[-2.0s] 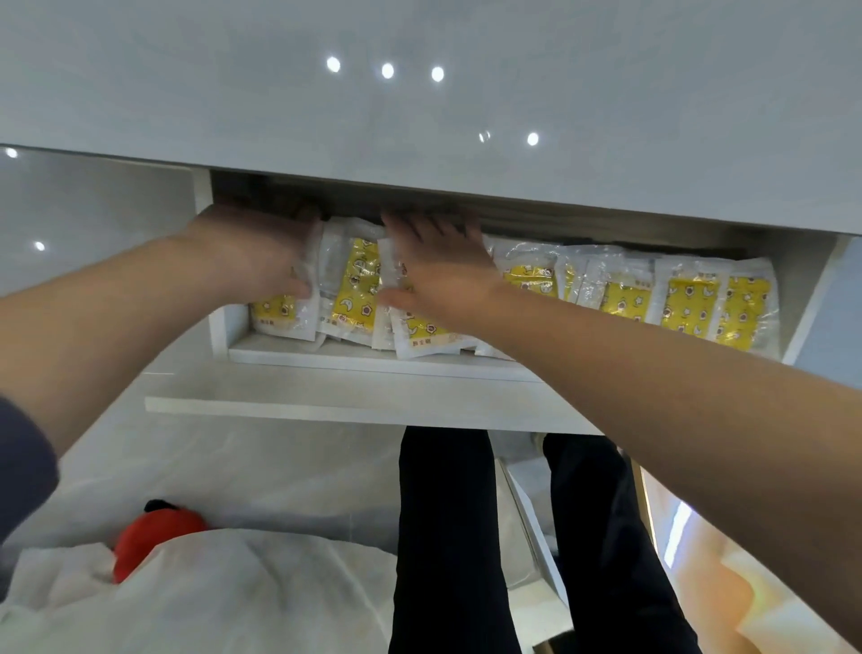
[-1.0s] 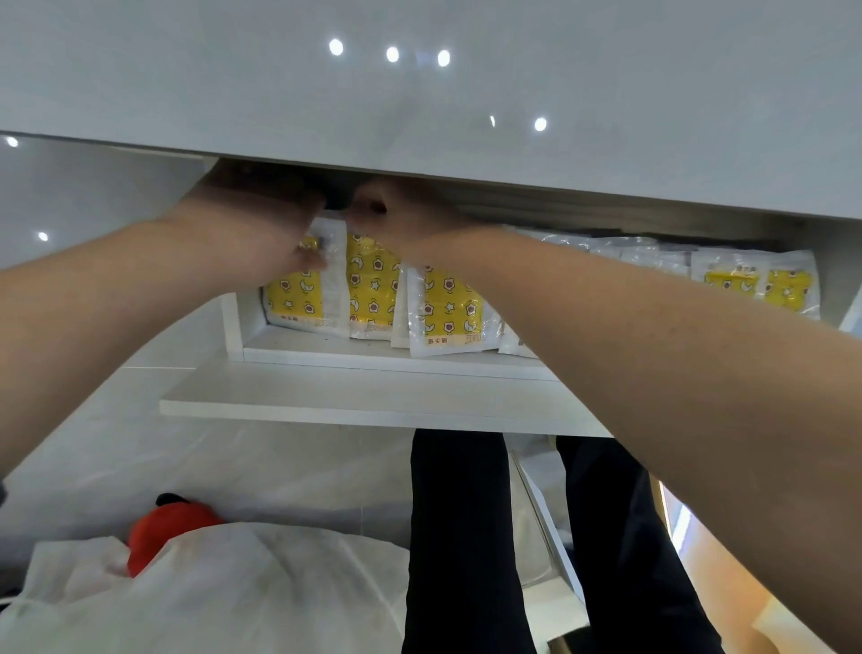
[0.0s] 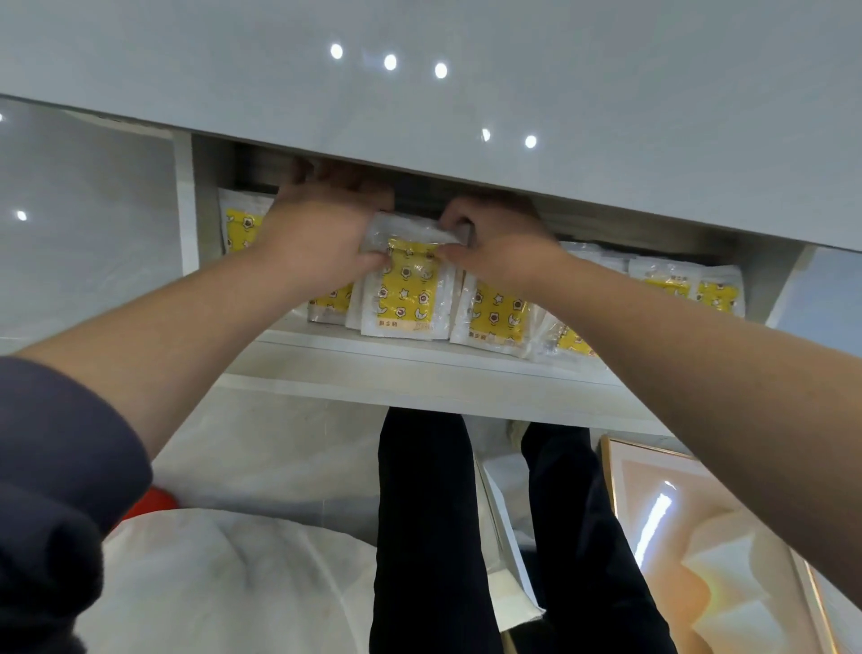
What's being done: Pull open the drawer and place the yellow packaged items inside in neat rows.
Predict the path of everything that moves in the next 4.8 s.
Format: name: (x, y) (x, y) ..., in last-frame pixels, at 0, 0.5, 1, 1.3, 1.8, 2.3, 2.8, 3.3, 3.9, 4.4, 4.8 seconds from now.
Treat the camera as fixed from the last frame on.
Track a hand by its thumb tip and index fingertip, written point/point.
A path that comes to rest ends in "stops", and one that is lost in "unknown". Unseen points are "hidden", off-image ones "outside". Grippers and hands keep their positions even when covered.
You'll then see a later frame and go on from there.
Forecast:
yellow packet in clear wrapper: (408, 279) (364, 282) (332, 272) (333, 286) (326, 282) (318, 264) stops
yellow packet in clear wrapper: (582, 321) (582, 321) (582, 321) (582, 321) (582, 321) (582, 321) (582, 321) (605, 320) (604, 320) (589, 319) (586, 318)
yellow packet in clear wrapper: (665, 294) (665, 294) (665, 294) (665, 294) (665, 294) (665, 294) (665, 294) (655, 319) (657, 319) (651, 316) (648, 320)
left hand: (388, 256)/(381, 198) (375, 248)/(378, 225) (368, 244)/(355, 174) (374, 233)/(347, 215) (375, 232)/(353, 196) (560, 287)/(537, 244) (551, 284)/(530, 240) (586, 299)/(575, 240) (603, 322)/(619, 252) (625, 264)/(594, 225) (593, 250)/(580, 245)
right hand: (435, 247)/(441, 226) (420, 249)/(422, 213) (413, 275)/(417, 201) (402, 244)/(408, 209) (412, 229)/(418, 192) (572, 279)/(577, 250) (568, 283)/(573, 258) (668, 300)/(666, 250) (663, 331)/(664, 250) (674, 255)/(666, 259) (666, 254)/(659, 270)

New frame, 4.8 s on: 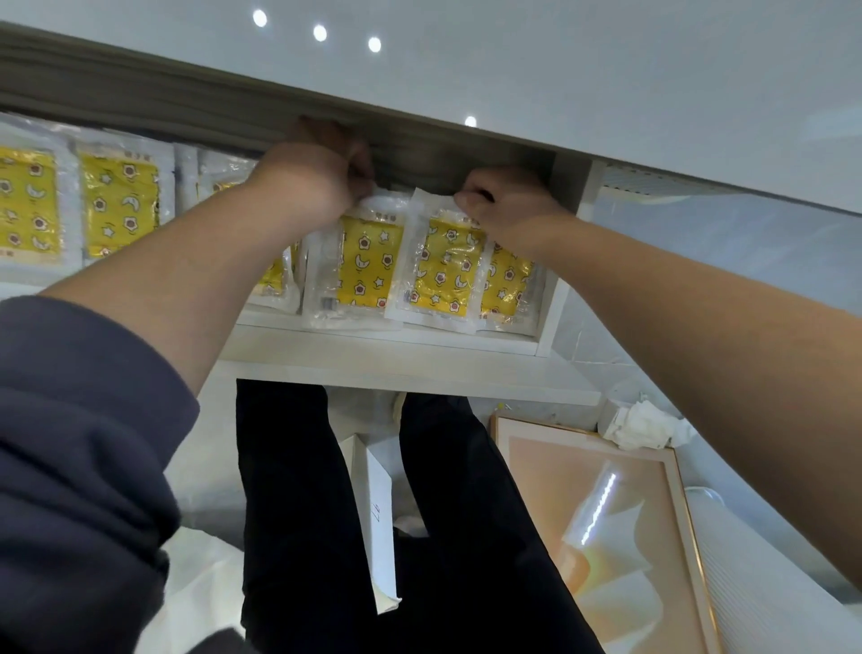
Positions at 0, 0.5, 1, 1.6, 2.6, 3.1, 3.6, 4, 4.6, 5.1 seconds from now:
yellow packet in clear wrapper: (24, 202) (24, 202) (24, 202) (24, 202) (24, 202) (24, 202) (24, 202) (24, 202) (22, 201) outside
yellow packet in clear wrapper: (447, 267) (447, 265) (445, 272) (442, 246) stops
left hand: (370, 181)/(365, 179) (360, 168)/(358, 172) (349, 284)/(364, 169) (255, 250)/(244, 123) (176, 236)/(174, 122) (181, 242)/(182, 127) (162, 266)/(169, 113) (118, 216)/(134, 123) (51, 193)/(48, 113) outside/(4, 107)
right hand: (458, 189)/(462, 210) (419, 194)/(416, 196) (401, 230)/(402, 186) (334, 261)/(340, 144) (238, 224)/(244, 141) (259, 228)/(236, 140) (228, 218)/(228, 127) (197, 213)/(205, 122) (153, 200)/(169, 126) (59, 131)/(87, 123)

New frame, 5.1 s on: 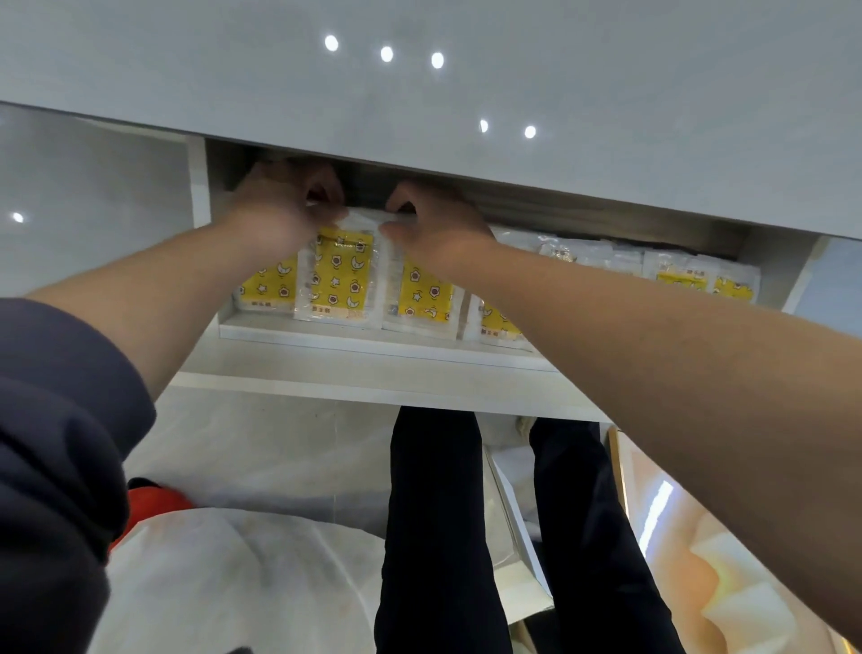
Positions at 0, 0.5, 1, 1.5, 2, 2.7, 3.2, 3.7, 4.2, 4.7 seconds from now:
yellow packet in clear wrapper: (341, 270) (339, 273) (349, 272) (359, 257) stops
yellow packet in clear wrapper: (606, 290) (606, 290) (606, 290) (606, 290) (601, 312) (595, 315) (583, 312) (582, 314) (608, 312) (608, 312)
yellow packet in clear wrapper: (679, 287) (679, 287) (679, 287) (679, 287) (679, 287) (679, 287) (674, 315) (674, 316) (687, 318) (687, 318)
left hand: (345, 201)/(340, 201) (357, 207)/(351, 189) (410, 206)/(415, 205) (462, 186)/(442, 202) (569, 236)/(560, 236) (567, 237)/(560, 245) (652, 256)/(632, 246) (649, 258)/(641, 257) (574, 330)/(608, 269) (534, 332)/(581, 272)
right hand: (385, 220)/(391, 208) (412, 198)/(419, 204) (441, 210)/(440, 218) (507, 194)/(513, 184) (578, 242)/(571, 246) (584, 239)/(573, 248) (683, 242)/(665, 249) (676, 258)/(665, 265) (631, 336)/(643, 247) (626, 363)/(638, 275)

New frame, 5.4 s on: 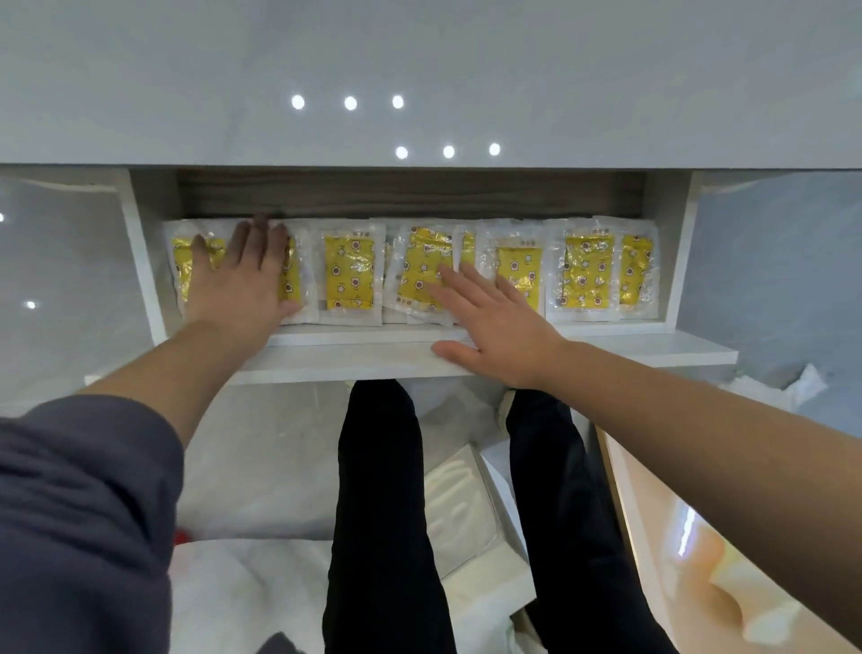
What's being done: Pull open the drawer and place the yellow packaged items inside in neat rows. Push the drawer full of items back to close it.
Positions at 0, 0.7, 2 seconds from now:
white drawer: (411, 276) (408, 275) (405, 209)
left hand: (302, 294)/(274, 221) (299, 363)/(346, 316) (301, 231)/(334, 82)
right hand: (434, 341)/(428, 278) (491, 359)/(451, 319) (515, 230)/(480, 94)

